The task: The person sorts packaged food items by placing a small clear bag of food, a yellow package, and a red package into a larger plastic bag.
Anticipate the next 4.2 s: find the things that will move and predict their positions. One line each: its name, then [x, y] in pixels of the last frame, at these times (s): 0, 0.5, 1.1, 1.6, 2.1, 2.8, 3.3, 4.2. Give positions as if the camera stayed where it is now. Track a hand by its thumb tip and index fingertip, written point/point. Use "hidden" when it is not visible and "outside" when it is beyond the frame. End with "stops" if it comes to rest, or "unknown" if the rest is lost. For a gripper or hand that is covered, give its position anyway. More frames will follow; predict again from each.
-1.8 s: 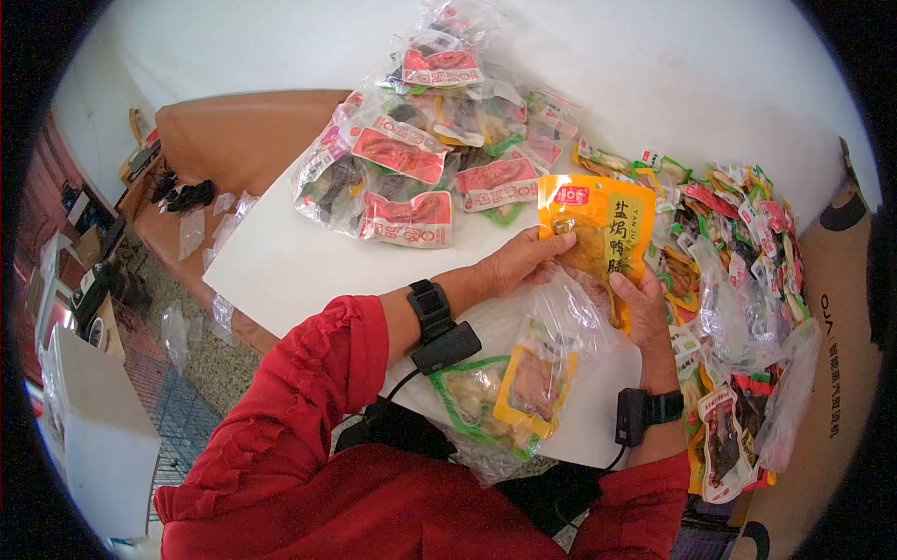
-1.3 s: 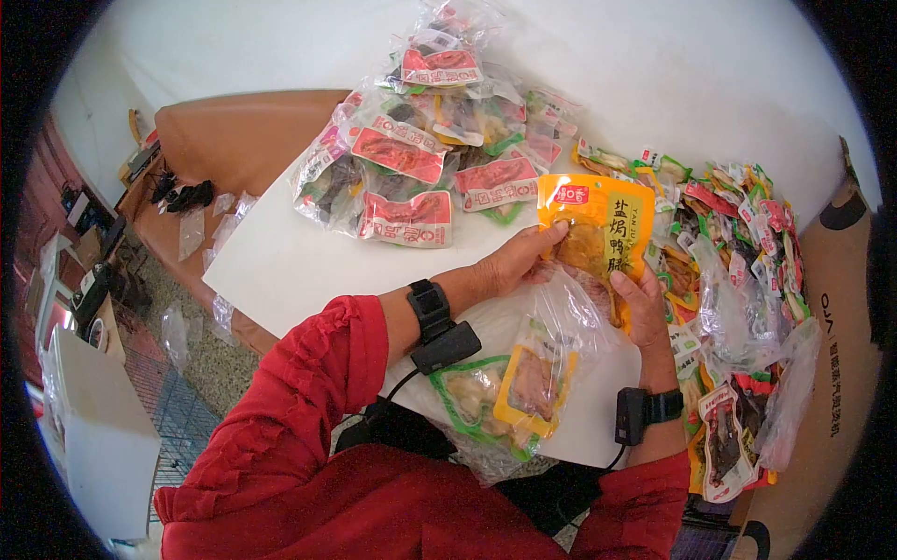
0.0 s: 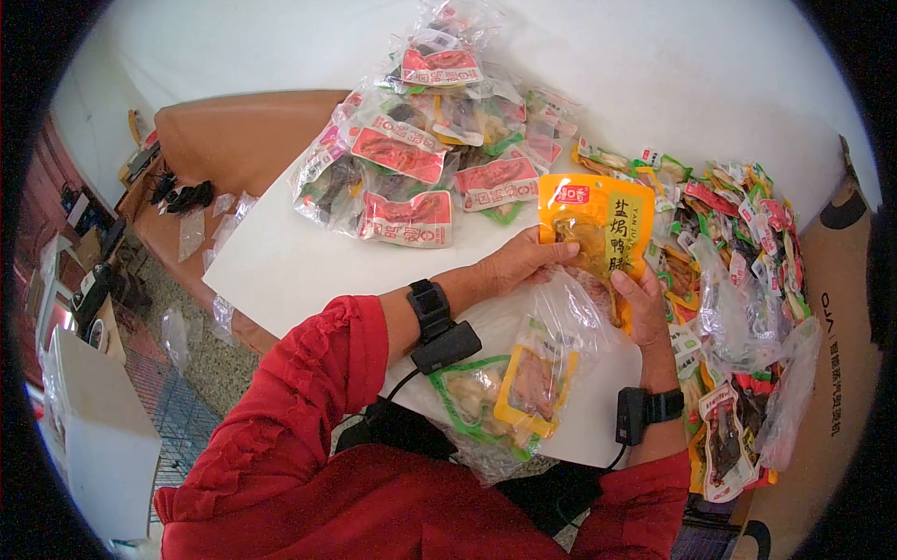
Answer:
left hand: [576, 244]/[582, 247] [573, 238]/[580, 245] [573, 237]/[582, 245] [573, 237]/[581, 247] [569, 227]/[580, 245] [571, 231]/[582, 242] stops

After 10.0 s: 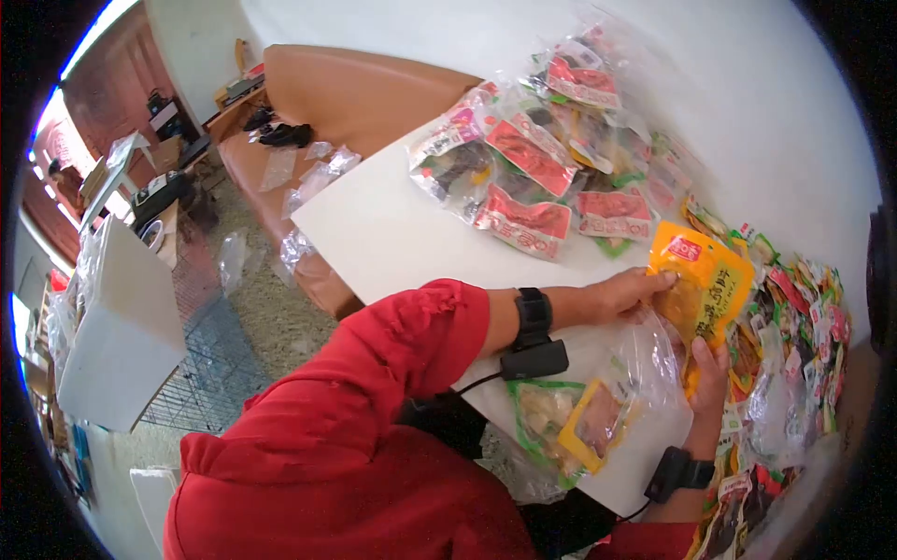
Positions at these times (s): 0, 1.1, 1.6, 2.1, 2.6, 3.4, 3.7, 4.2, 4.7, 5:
yellow duck leg package: [698, 290] [697, 290] [697, 289] [701, 287] [709, 302] [674, 293] [674, 288] [664, 291] stops
clear zip bag with snack packets: [596, 403] [597, 403] [596, 403] [593, 404] [654, 422] [619, 345] [467, 432] [246, 488] [272, 495] [286, 476]
left hand: [677, 275]/[679, 300] [673, 268]/[676, 298] [674, 270]/[681, 297] [668, 263]/[680, 285] [705, 332]/[684, 206] [464, 54]/outside unknown
right hand: [703, 339]/[701, 324] [699, 339]/[699, 321] [698, 339]/[699, 320] [697, 337]/[701, 320] [710, 340]/[701, 327] [683, 343]/[681, 324] [686, 346]/[687, 326] [678, 347]/[680, 328] stops

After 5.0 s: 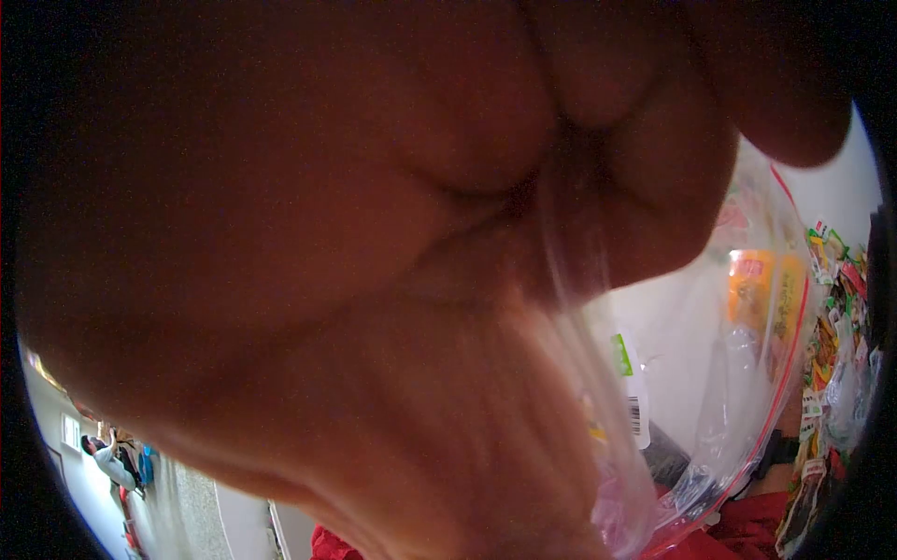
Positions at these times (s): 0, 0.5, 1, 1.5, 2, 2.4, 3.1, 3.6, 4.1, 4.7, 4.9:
yellow duck leg package: [764, 291] [764, 292] [798, 294] [782, 295] [780, 292] [819, 296] [836, 292] [799, 274] [798, 283] stops
clear zip bag with snack packets: [687, 378] [705, 377] [843, 311] [772, 360] [812, 353] hidden [764, 329] [754, 338] stops
left hand: [145, 198]/[118, 133] [112, 200]/[97, 140] unknown
right hand: [772, 340]/[773, 323] [769, 334]/[767, 325] [797, 329]/[790, 321] [783, 331]/[780, 327] [779, 336]/[776, 330] [819, 327]/[813, 313] [829, 324]/[826, 313] [813, 321]/[811, 310] stops

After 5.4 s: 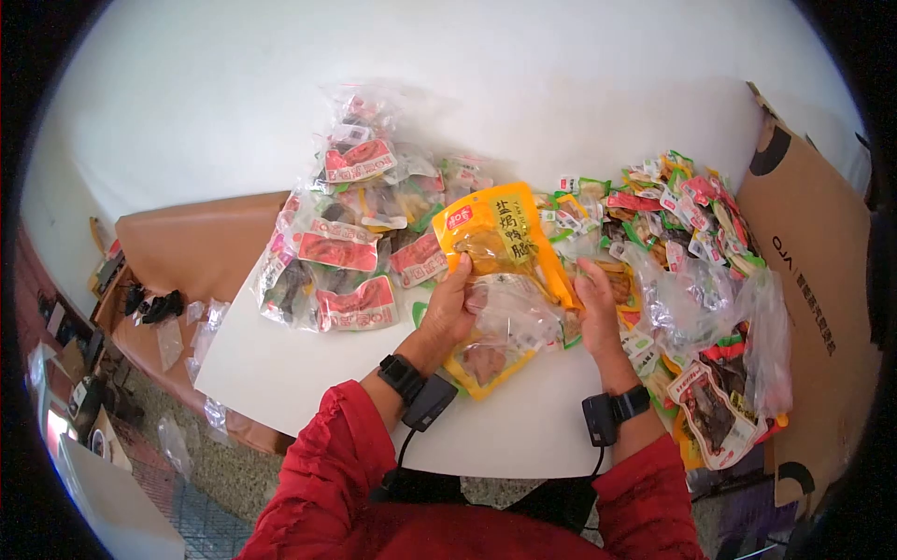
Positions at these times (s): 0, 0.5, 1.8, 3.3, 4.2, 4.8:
yellow duck leg package: [499, 241] [522, 237] [542, 251] [594, 214] [557, 346] [544, 353]
clear zip bag with snack packets: [498, 336] [502, 340] [500, 346] [472, 336] [473, 397] [469, 407]
left hand: [468, 255]/[478, 255] [495, 270]/[497, 272] [496, 272]/[509, 269] [513, 262]/[514, 257] [560, 319]/[558, 309] [559, 376]/[550, 368]
right hand: [579, 278]/[580, 260] [591, 279]/[568, 264] [603, 272]/[572, 275] [665, 233]/[651, 213] [603, 257]/[589, 261] [622, 239]/[609, 235]

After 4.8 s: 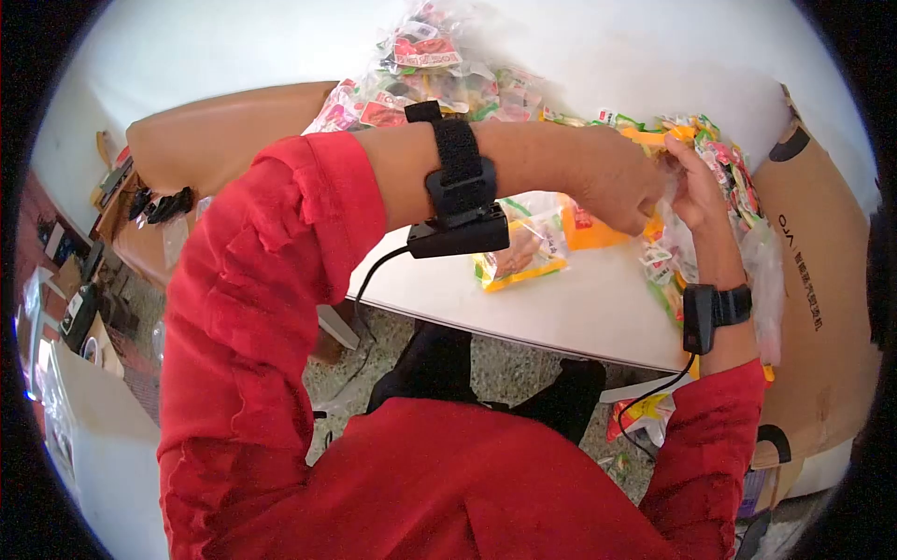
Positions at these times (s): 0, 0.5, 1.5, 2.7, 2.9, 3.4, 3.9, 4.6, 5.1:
yellow duck leg package: [600, 217] [565, 253] [543, 268] [530, 275] [527, 280] [538, 261] stops
clear zip bag with snack packets: [547, 238] [569, 257] [552, 252] [540, 258] [540, 260] [547, 250] [540, 257] stops
left hand: [628, 214]/[620, 210] [666, 199]/[665, 192] [624, 175]/[623, 171] [572, 176]/[559, 190] [586, 172]/[571, 188] [566, 168]/[558, 175] [551, 175]/[546, 180] [544, 168]/[543, 171] [537, 171]/[536, 172]
right hand: [672, 135]/[661, 133] [645, 176]/[624, 179] [577, 209]/[579, 194] [612, 205]/[604, 217] [600, 196]/[600, 212] [613, 199]/[603, 211] [595, 205]/[587, 214] stops

